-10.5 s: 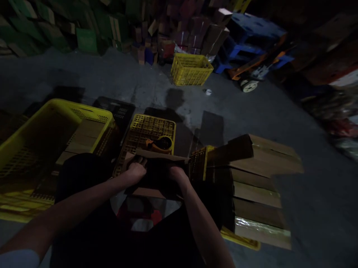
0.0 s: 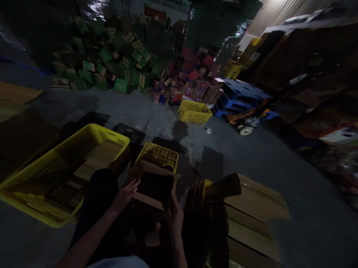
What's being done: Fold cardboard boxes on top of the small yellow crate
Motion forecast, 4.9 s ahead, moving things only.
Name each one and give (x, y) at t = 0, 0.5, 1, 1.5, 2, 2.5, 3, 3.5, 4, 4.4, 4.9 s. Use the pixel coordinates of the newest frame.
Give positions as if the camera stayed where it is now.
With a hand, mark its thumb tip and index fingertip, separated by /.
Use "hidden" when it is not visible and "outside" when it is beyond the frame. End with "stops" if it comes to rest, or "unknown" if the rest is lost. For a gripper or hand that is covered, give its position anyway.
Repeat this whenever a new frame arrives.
left hand: (136, 188)/(140, 181) (137, 189)/(142, 182) (137, 189)/(143, 183) (138, 190)/(143, 184) (135, 191)/(144, 185) (134, 192)/(142, 184) (133, 193)/(141, 188) (132, 194)/(141, 188) (134, 191)/(141, 188) (134, 192)/(141, 188) (136, 186)/(142, 180)
right hand: (168, 205)/(172, 191) (168, 203)/(169, 192) (167, 203)/(169, 192) (168, 204)/(167, 191) (169, 202)/(165, 191) (169, 205)/(167, 192) (169, 207)/(165, 197) (168, 207)/(164, 197) (167, 202)/(165, 197) (169, 205)/(164, 198) (173, 198)/(169, 190)

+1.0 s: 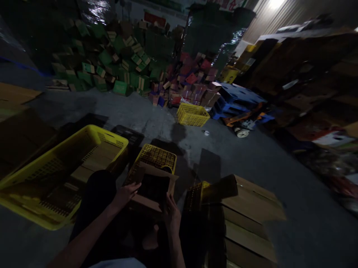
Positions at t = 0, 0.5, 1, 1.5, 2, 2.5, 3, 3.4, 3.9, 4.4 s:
left hand: (135, 191)/(141, 184) (136, 191)/(141, 185) (133, 193)/(141, 186) (131, 193)/(140, 185) (131, 194)/(138, 189) (130, 195)/(139, 189) (132, 193)/(139, 190) (131, 194)/(138, 189) (134, 187)/(140, 181) (137, 182)/(143, 179)
right hand: (165, 204)/(166, 193) (166, 205)/(164, 192) (166, 203)/(163, 193) (167, 206)/(164, 193) (166, 208)/(162, 198) (166, 208)/(162, 198) (164, 203)/(163, 198) (167, 206)/(162, 199) (170, 199)/(166, 192) (173, 194)/(168, 186)

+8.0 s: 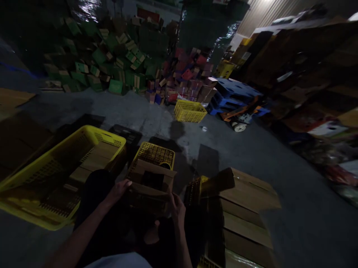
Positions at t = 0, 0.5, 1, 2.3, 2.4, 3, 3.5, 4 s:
left hand: (131, 182)/(131, 187) (132, 178)/(130, 185) (133, 179)/(132, 182) (132, 179)/(132, 176) (132, 179)/(132, 176) (136, 181)/(139, 177) (144, 193)/(142, 180) (143, 200)/(141, 184)
right hand: (171, 194)/(170, 192) (173, 192)/(169, 198) (173, 192)/(169, 194) (172, 193)/(171, 191) (172, 193)/(173, 189) (166, 199)/(163, 191) (166, 197)/(164, 188) (165, 205)/(163, 191)

